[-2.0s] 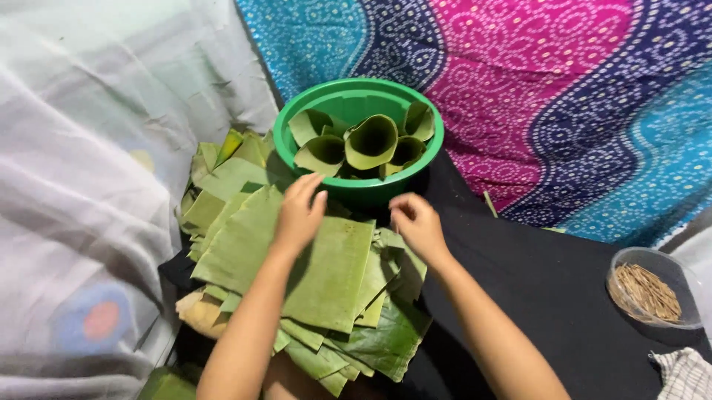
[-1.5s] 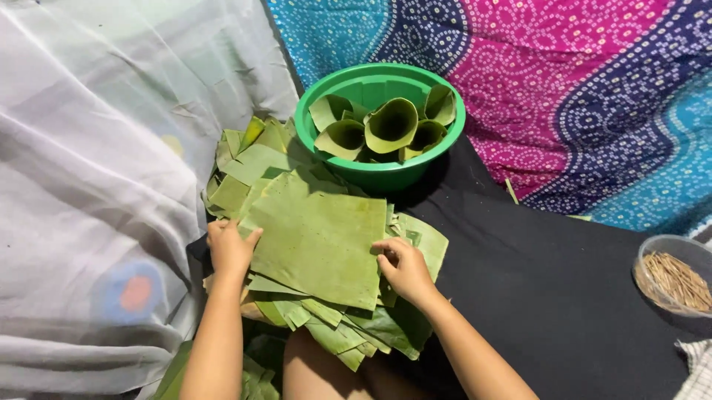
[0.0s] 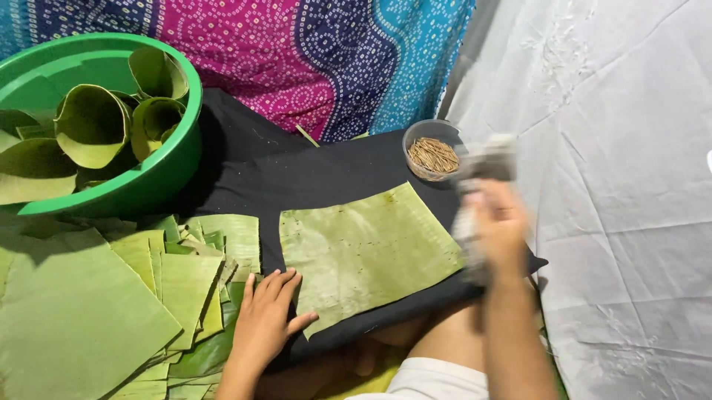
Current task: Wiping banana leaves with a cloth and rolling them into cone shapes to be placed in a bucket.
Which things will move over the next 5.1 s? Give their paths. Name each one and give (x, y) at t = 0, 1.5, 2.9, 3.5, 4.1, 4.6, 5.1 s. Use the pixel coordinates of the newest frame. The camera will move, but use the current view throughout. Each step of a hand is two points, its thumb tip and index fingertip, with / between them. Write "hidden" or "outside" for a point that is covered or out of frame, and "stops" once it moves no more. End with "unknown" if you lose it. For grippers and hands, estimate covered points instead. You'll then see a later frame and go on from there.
banana leaf sheet: (367, 253) (350, 262) (378, 256) (379, 258) (396, 250) (371, 256) (394, 248)
white checkered cloth: (485, 200) (414, 235) (512, 227) (504, 190) (338, 263) (436, 213) (346, 292)
left hand: (315, 316)/(294, 277) (308, 313)/(287, 276) (306, 279)/(295, 252) (323, 314)/(297, 267) (324, 317)/(295, 276) (326, 313)/(298, 266) (314, 311)/(290, 267)
right hand: (475, 200)/(478, 185) (386, 247)/(387, 218) (444, 199)/(449, 180) (512, 180)/(509, 178) (301, 277)/(295, 247) (416, 201)/(412, 185) (307, 293)/(305, 257)

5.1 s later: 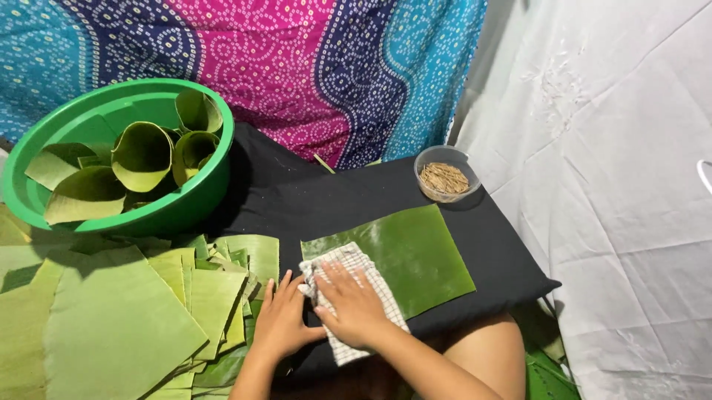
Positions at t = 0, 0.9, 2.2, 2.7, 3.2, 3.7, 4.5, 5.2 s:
banana leaf sheet: (403, 267) (379, 274) (375, 274) (370, 284) (367, 280) (364, 280) (383, 288) (375, 279)
white checkered cloth: (354, 300) (488, 262) stops
left hand: (327, 329)/(304, 286) (335, 347)/(344, 322) (309, 301)/(305, 274) (328, 317)/(315, 290) (322, 301)/(329, 310) (325, 297)/(336, 284) (328, 313)/(348, 274) (338, 291)/(367, 320)
right hand: (320, 310)/(318, 275) (441, 273)/(449, 243) (427, 231)/(426, 223) (417, 250)/(433, 248) (392, 291)/(403, 303) (394, 286)/(408, 303) (405, 302)/(388, 303) (406, 265)/(393, 273)

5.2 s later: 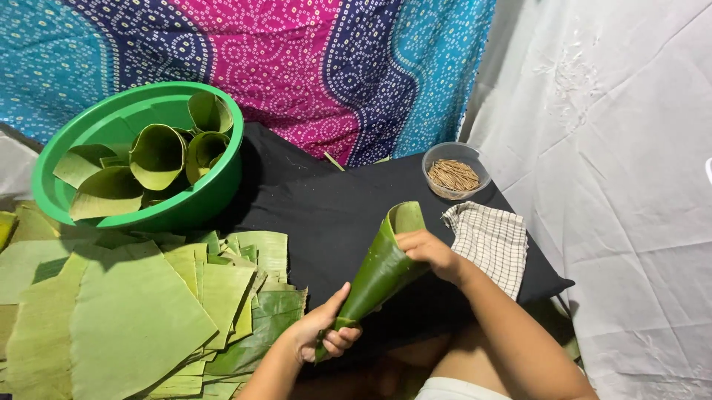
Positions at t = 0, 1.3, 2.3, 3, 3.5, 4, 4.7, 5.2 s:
banana leaf sheet: (380, 272) (362, 277) (356, 276) (368, 269) (370, 269) (370, 264) (387, 266) (392, 262)
left hand: (344, 284)/(373, 313) (338, 286)/(381, 308) (369, 355)/(369, 300) (355, 317)/(357, 284) (334, 294)/(347, 327) (349, 313)/(352, 287) (348, 304)/(365, 321) (357, 316)/(384, 317)
right hand: (411, 258)/(398, 267) (382, 257)/(367, 237) (366, 337)/(365, 248) (391, 221)/(379, 228) (401, 221)/(387, 231) (391, 251)/(379, 225) (415, 234)/(399, 233) (426, 216)/(406, 223)

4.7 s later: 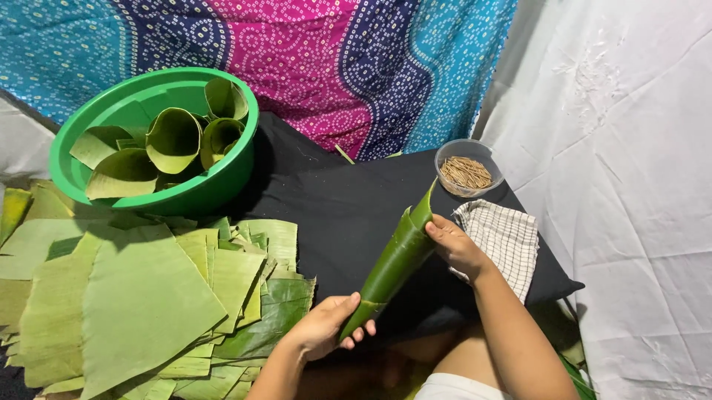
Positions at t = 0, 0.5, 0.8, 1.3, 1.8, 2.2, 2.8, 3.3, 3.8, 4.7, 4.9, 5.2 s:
banana leaf sheet: (398, 258) (403, 254) (378, 232) (373, 182) (402, 154) (432, 152) (423, 153) (405, 154) (404, 150) (395, 143) stops
left hand: (357, 293)/(373, 311) (366, 305)/(393, 309) (371, 294)/(381, 293) (393, 236)/(399, 230) (425, 212)/(420, 201) (428, 219)/(432, 203) (413, 213)/(425, 208) (421, 201)/(426, 194) (421, 202)/(424, 194) (415, 195)/(414, 181) stops
right hand: (428, 227)/(411, 226) (441, 210)/(420, 216) (438, 211)/(430, 195) (482, 195)/(479, 187) (457, 162)/(457, 150) (466, 115)/(448, 126) (479, 108)/(460, 100) (446, 190)/(447, 188) (450, 183)/(449, 182) (440, 189)/(443, 190) stops

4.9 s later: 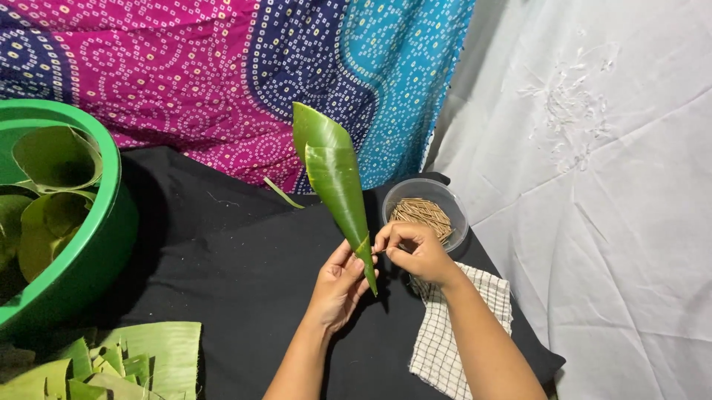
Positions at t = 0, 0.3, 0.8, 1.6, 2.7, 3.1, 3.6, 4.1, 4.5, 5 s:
banana leaf sheet: (336, 189) (333, 187) (329, 192) (327, 197) (361, 181) (381, 182) (373, 187) (373, 190) (384, 220) (368, 221)
small wooden toothpick: (379, 252) (378, 254) (374, 256) (362, 254) (364, 248) (365, 252) (364, 246) (359, 248) hidden hidden
left hand: (361, 262)/(362, 236) (362, 264)/(363, 236) (361, 265)/(363, 241) (359, 264)/(363, 245) (359, 269)/(354, 246) (359, 268)/(356, 248) (357, 266)/(351, 245) (349, 263)/(350, 241) (315, 251)/(332, 244) (280, 247)/(292, 229)
right hand: (391, 253)/(395, 258) (389, 256)/(393, 260) (381, 254)/(386, 259) (372, 256)/(367, 253) (371, 247)/(368, 251) (372, 253)/(365, 251) (374, 245)/(370, 248) (380, 237)/(373, 235) (407, 225)/(442, 177) (379, 257)/(429, 205)

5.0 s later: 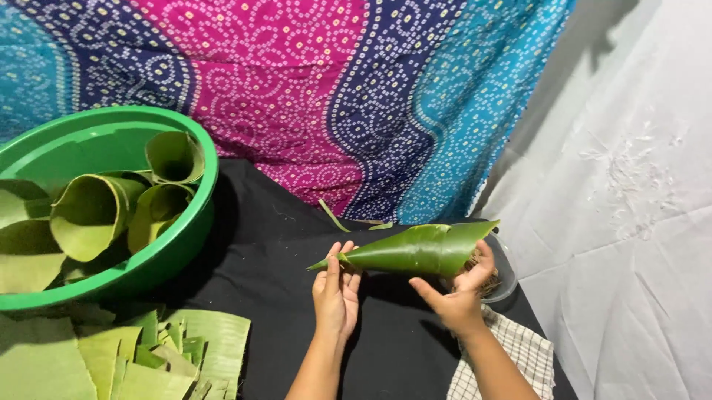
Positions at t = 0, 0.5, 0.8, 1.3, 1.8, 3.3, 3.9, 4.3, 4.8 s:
banana leaf sheet: (414, 250) (414, 255) (408, 257) (391, 278) (329, 316) (258, 379) (239, 375) outside (268, 360)
left hand: (329, 260)/(339, 246) (314, 262)/(335, 245) (335, 259)/(337, 248) (307, 261)/(330, 254) (309, 258)/(320, 252) (261, 370)/(257, 329) (227, 370)/(243, 341) (202, 375)/(249, 340) outside/(226, 356)
right hand: (419, 286)/(476, 243) (430, 269)/(432, 258) (429, 269)/(429, 267) (398, 307)/(395, 287) (413, 309)/(398, 293) outside outside outside/(340, 347) outside/(316, 350)

